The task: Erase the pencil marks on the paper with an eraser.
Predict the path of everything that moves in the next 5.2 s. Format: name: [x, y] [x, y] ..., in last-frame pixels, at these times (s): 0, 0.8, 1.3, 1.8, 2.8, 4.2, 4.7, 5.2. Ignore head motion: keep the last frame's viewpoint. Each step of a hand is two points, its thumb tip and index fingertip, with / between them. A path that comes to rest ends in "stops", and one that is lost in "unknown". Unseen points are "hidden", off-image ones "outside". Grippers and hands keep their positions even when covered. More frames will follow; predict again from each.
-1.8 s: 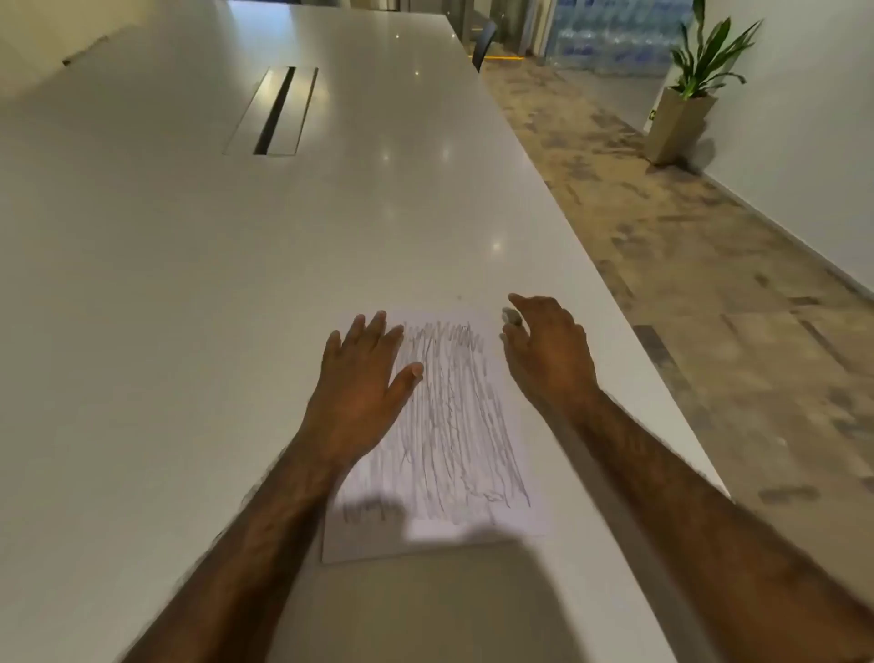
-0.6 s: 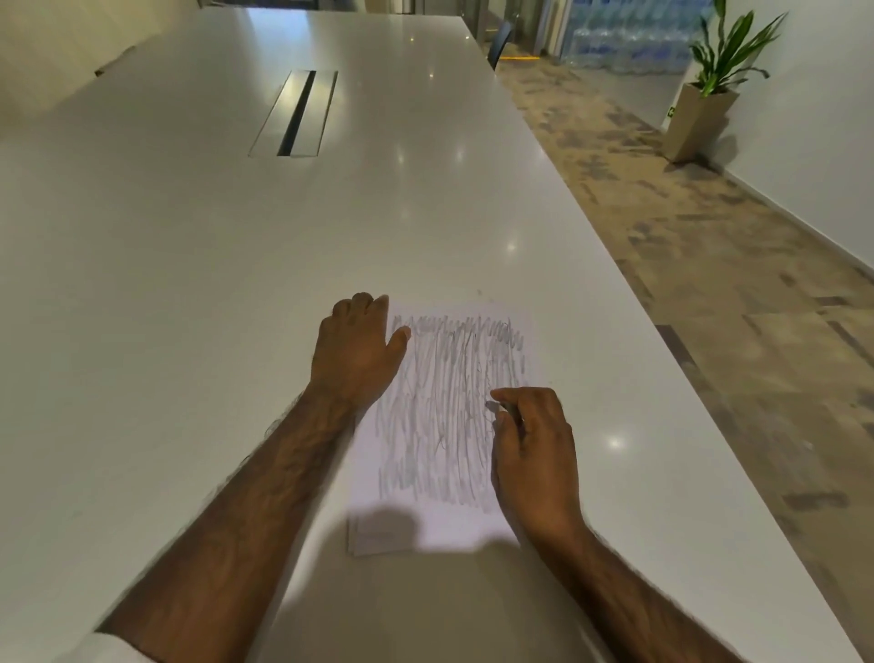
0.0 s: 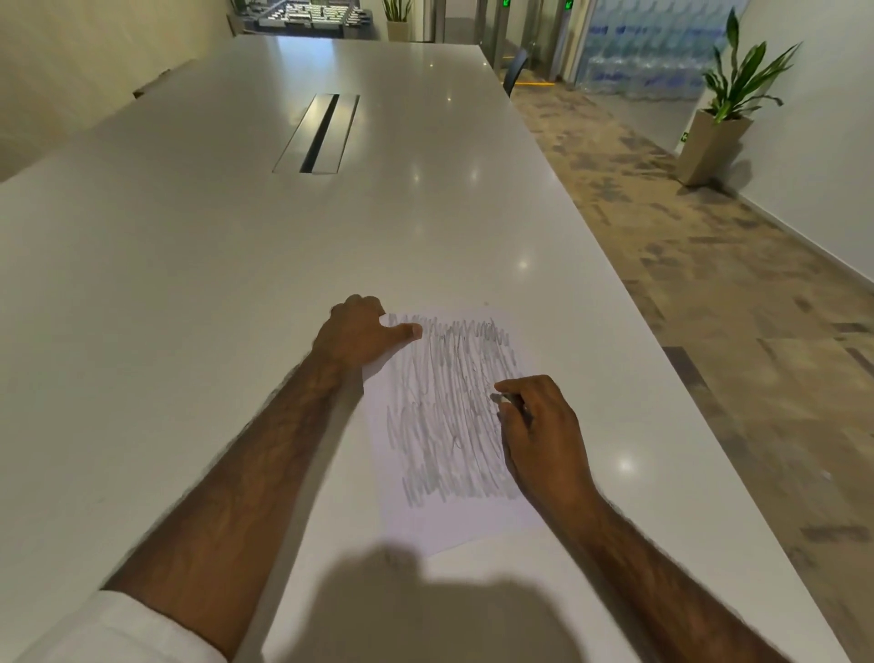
small white eraser: [503, 398] [563, 373] [535, 402] [491, 479] [474, 469] [435, 484] [441, 484] [435, 469]
left hand: [418, 325]/[377, 315] [455, 484]/[446, 405] [440, 478]/[459, 443] [465, 526]/[444, 412] [466, 532]/[427, 401] [459, 526]/[422, 400] stops
right hand: [510, 402]/[498, 392] [558, 376]/[555, 361] [532, 407]/[530, 394] [494, 478]/[489, 476] [479, 471]/[478, 474] [433, 482]/[418, 475] [444, 487]/[428, 481] [437, 473]/[428, 472]

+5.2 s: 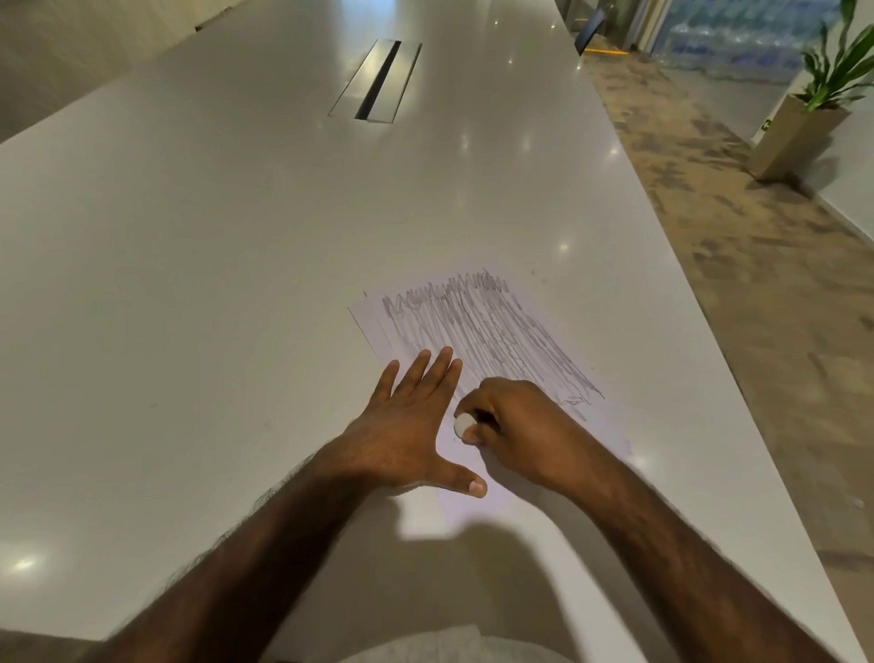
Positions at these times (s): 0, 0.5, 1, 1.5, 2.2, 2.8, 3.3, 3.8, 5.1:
small white eraser: [466, 425] [478, 426] [519, 421] [485, 438] [500, 416] [493, 445] [497, 436] [517, 427] [551, 432]
left hand: [485, 482]/[459, 356] [482, 482]/[457, 356] [496, 475]/[489, 376] [495, 471]/[478, 363] [495, 475]/[477, 366] [496, 488]/[477, 365] [496, 490]/[478, 365] [495, 489]/[477, 365] [534, 474]/[505, 364]
right hand: [467, 429]/[458, 427] [477, 426]/[478, 430] [526, 430]/[510, 421] [493, 425]/[490, 436] [495, 426]/[491, 431] [494, 444]/[493, 447] [496, 436]/[495, 437] [503, 439]/[502, 444] [557, 429]/[549, 428]

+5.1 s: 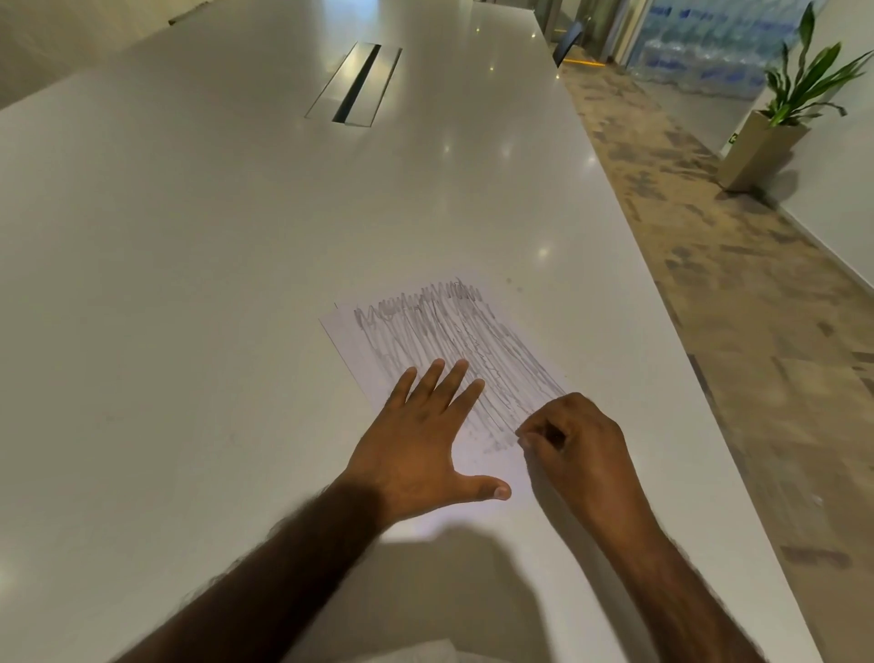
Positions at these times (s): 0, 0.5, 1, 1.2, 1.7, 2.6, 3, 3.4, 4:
small white eraser: [524, 440] [489, 458] [547, 419] [491, 464] [548, 424] [533, 409] [505, 433] [475, 451] [474, 452]
right hand: [531, 438]/[523, 436] [502, 457]/[490, 464] [549, 425]/[542, 438] [518, 446]/[510, 459] [561, 424]/[556, 443] [532, 415]/[528, 432] [505, 440]/[501, 458] [500, 439]/[498, 459] [486, 447]/[484, 463]

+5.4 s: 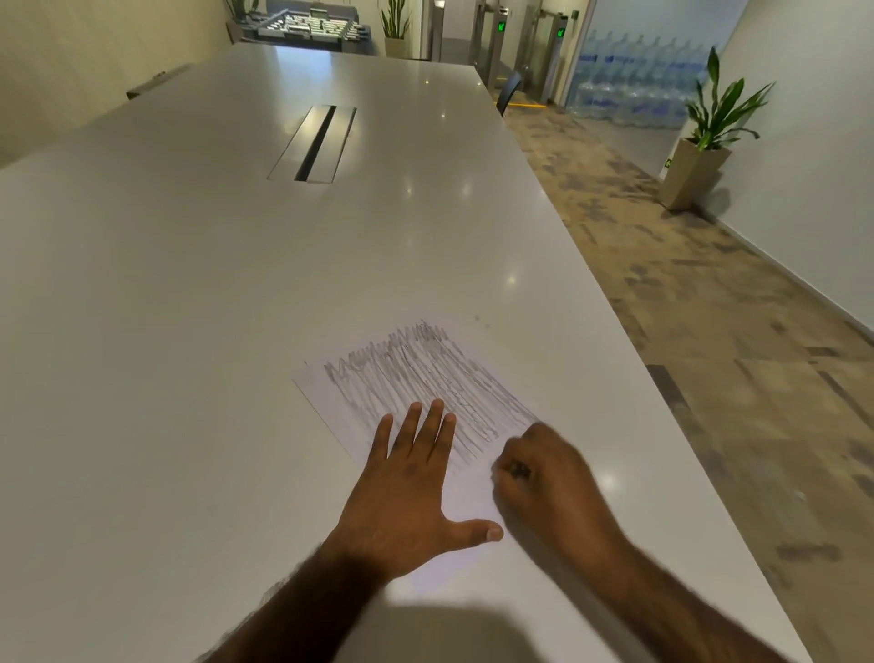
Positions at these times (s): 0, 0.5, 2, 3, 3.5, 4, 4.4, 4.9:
small white eraser: [497, 469] [538, 417] [553, 421] [505, 443] [542, 409] [540, 434] [545, 439] [470, 482]
right hand: [512, 469]/[514, 481] [548, 420]/[548, 430] [562, 423]/[562, 435] [524, 428]/[526, 445] [555, 406]/[555, 416] [550, 429]/[544, 437] [552, 440]/[552, 459] [479, 475]/[477, 486]

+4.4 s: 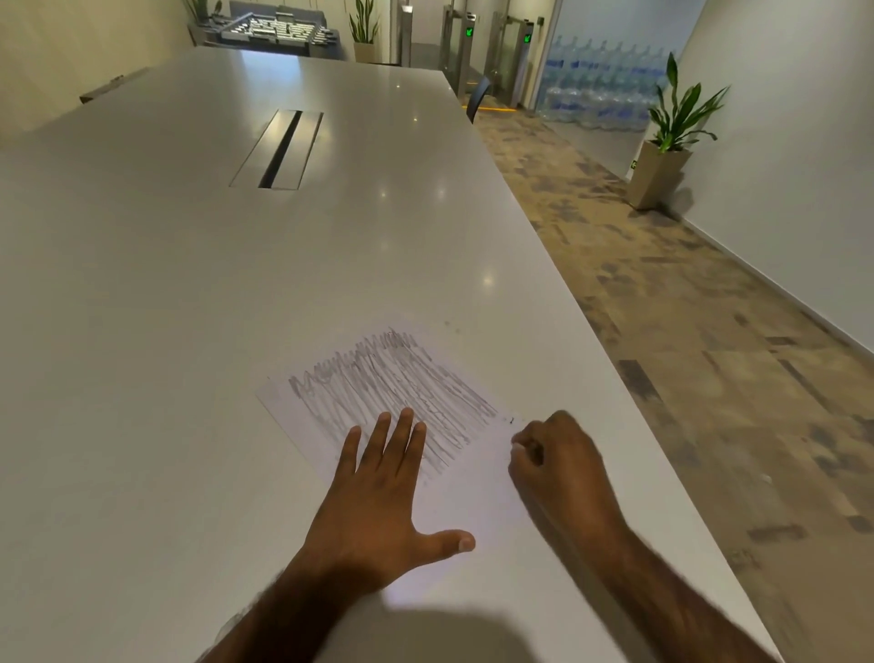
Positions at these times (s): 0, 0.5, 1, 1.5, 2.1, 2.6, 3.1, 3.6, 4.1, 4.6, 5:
small white eraser: [516, 446] [441, 494] [455, 482] [514, 422] [448, 475] [491, 417] [452, 459] [440, 469] [492, 400] [484, 403] [481, 407]
right hand: [523, 447]/[523, 465] [450, 486]/[448, 498] [475, 467]/[472, 481] [521, 425]/[510, 430] [454, 471]/[447, 478] [499, 415]/[501, 440] [456, 452]/[459, 471] [458, 448]/[465, 470] [503, 394]/[510, 419] [481, 409]/[488, 439] [476, 410]/[484, 440]

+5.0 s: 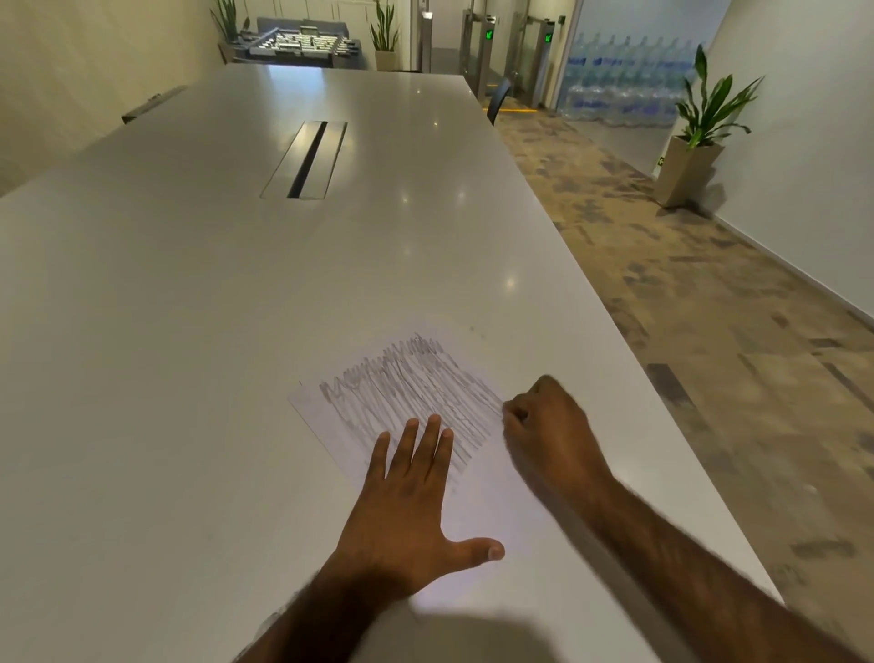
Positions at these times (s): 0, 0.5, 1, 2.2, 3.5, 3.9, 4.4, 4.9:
small white eraser: [508, 413] [467, 462] [473, 444] [473, 450] [490, 455] [493, 448] [480, 446] [448, 480]
left hand: [502, 545]/[450, 425] [505, 546]/[451, 425] [503, 545]/[448, 423] [502, 542]/[448, 424] [455, 397]/[469, 392] [479, 423]/[498, 405] [481, 424]/[503, 396] [479, 419]/[503, 394]
right hand: [503, 415]/[511, 446] [472, 457]/[479, 483] [484, 423]/[490, 449] [485, 436]/[488, 454] [496, 465]/[489, 469] [489, 449]/[486, 449] [476, 463]/[463, 468] [456, 480]/[442, 488]

